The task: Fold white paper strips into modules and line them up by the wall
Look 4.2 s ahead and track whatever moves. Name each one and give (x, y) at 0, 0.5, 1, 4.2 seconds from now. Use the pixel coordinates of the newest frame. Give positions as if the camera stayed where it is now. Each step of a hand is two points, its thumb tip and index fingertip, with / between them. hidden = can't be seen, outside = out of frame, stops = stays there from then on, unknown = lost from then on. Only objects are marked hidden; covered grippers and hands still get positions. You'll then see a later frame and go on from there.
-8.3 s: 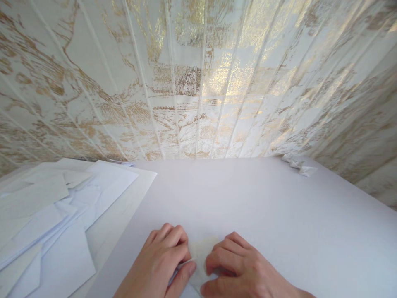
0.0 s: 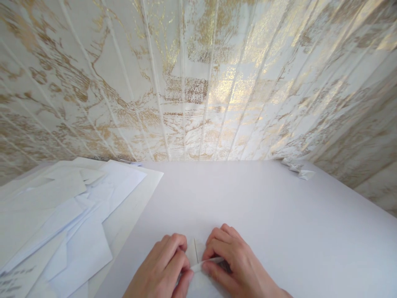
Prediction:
right hand: (205, 264)/(207, 270) (204, 263)/(205, 263) (211, 261)/(198, 250) (213, 253)/(222, 260)

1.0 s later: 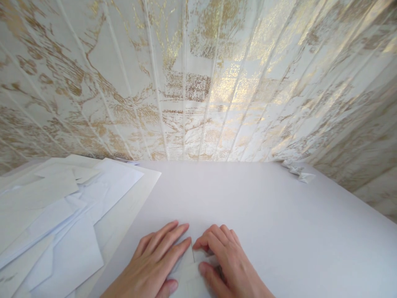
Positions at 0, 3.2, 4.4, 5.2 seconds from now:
left hand: (172, 274)/(193, 245) (178, 269)/(174, 276) (179, 273)/(190, 267) (186, 262)/(191, 275)
right hand: (208, 267)/(196, 255) (211, 258)/(221, 267) (224, 290)/(212, 284) (206, 262)/(204, 270)

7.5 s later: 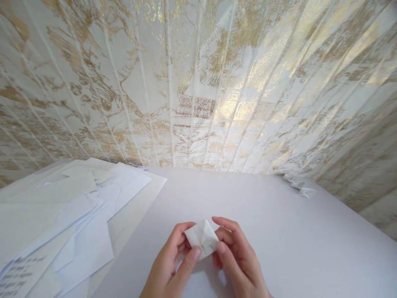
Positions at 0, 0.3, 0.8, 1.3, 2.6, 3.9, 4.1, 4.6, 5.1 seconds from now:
small folded white paper: (202, 238) (203, 269) (209, 243) (208, 243) (204, 235) (204, 257) (204, 254) (204, 257) (205, 261)
left hand: (201, 243)/(200, 228) (208, 250)/(217, 247) (204, 242)/(209, 252) (208, 247)/(205, 256) (207, 246)/(200, 267) (195, 255)/(206, 251) (193, 255)/(197, 263) (195, 249)/(194, 252) (196, 254)/(196, 263)
right hand: (222, 241)/(212, 222) (213, 258)/(207, 232) (206, 248)/(206, 229) (219, 235)/(207, 231) (215, 234)/(217, 258) (211, 259)/(204, 255) (214, 256)/(209, 262) (213, 245)/(216, 256) (207, 256)/(204, 263)

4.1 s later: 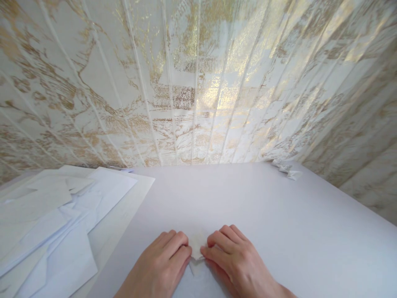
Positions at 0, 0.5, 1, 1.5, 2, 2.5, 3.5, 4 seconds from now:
small folded white paper: (197, 251) (197, 254) (199, 258) (201, 261) (202, 261) (201, 262) (199, 251) (199, 247)
left hand: (185, 254)/(191, 261) (189, 247)/(187, 250) (189, 252)/(189, 261) (191, 257)/(188, 262) (191, 249)/(190, 258) (189, 250)/(203, 238) (176, 262)/(192, 249) (185, 254)/(186, 263)
right hand: (206, 251)/(202, 258) (206, 240)/(209, 251) (200, 252)/(197, 260) (205, 247)/(211, 253) (206, 247)/(212, 252) (215, 248)/(207, 246) (205, 248)/(208, 260) (208, 254)/(210, 260)

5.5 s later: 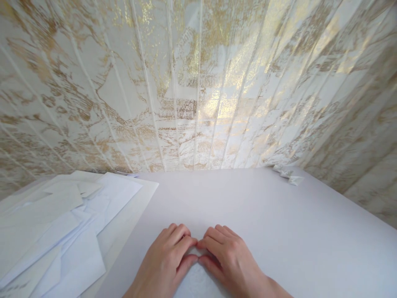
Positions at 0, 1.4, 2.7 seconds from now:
small folded white paper: (198, 251) (200, 242) (204, 249)
left hand: (194, 254)/(197, 252) (194, 244)/(197, 232) (191, 266)/(202, 251)
right hand: (199, 256)/(199, 255) (210, 242)/(199, 236) (218, 251)/(201, 250)

